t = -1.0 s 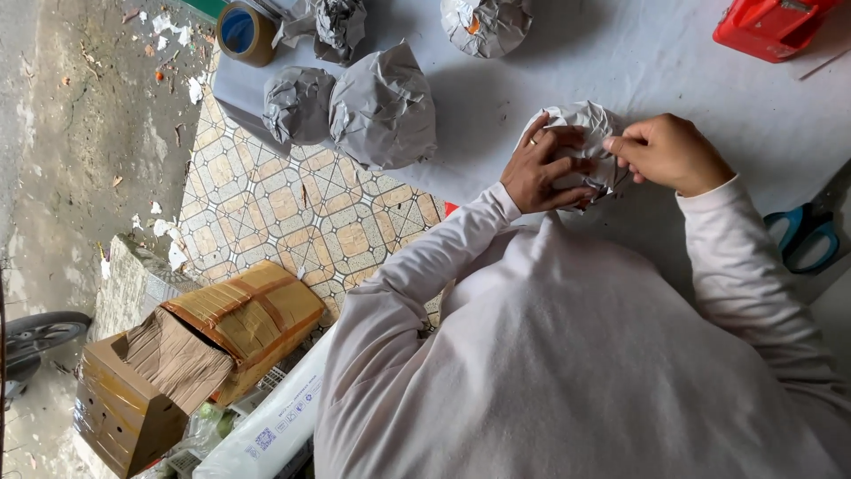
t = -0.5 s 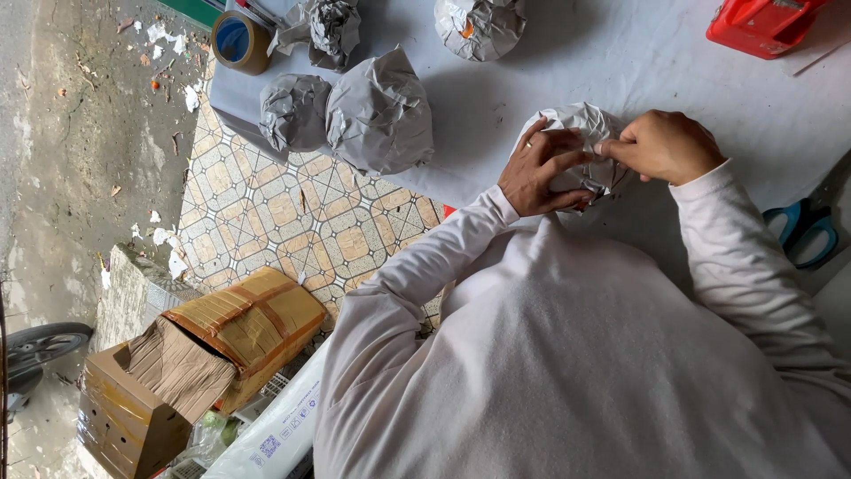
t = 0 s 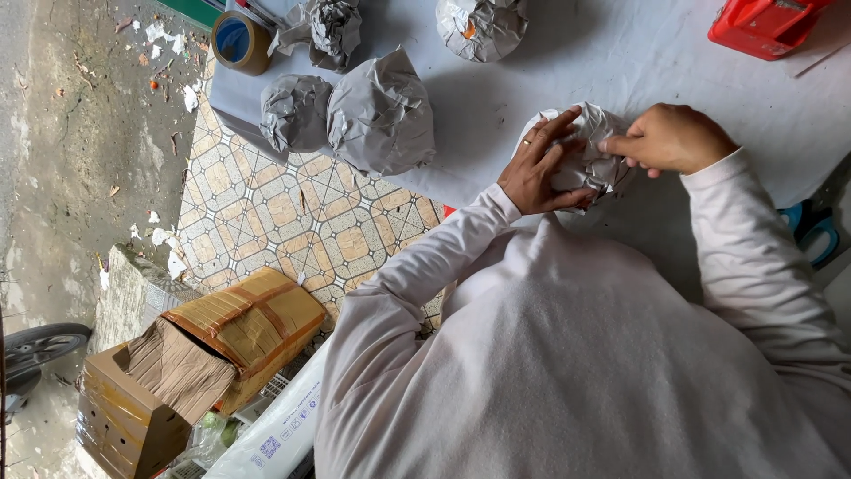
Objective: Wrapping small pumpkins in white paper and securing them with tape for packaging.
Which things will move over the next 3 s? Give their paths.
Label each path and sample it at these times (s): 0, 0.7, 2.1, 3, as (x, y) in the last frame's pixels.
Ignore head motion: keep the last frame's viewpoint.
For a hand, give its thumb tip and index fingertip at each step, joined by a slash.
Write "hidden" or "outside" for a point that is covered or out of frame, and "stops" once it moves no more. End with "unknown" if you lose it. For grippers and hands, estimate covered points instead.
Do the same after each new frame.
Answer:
pumpkin wrapped in white paper: (573, 154) (577, 155) (572, 122) outside
left hand: (594, 194)/(583, 146) (588, 194)/(577, 142) (526, 101)/(556, 132) (514, 41)/(557, 78)
right hand: (603, 143)/(635, 171) (611, 149)/(640, 164) (618, 83)/(601, 107) outside

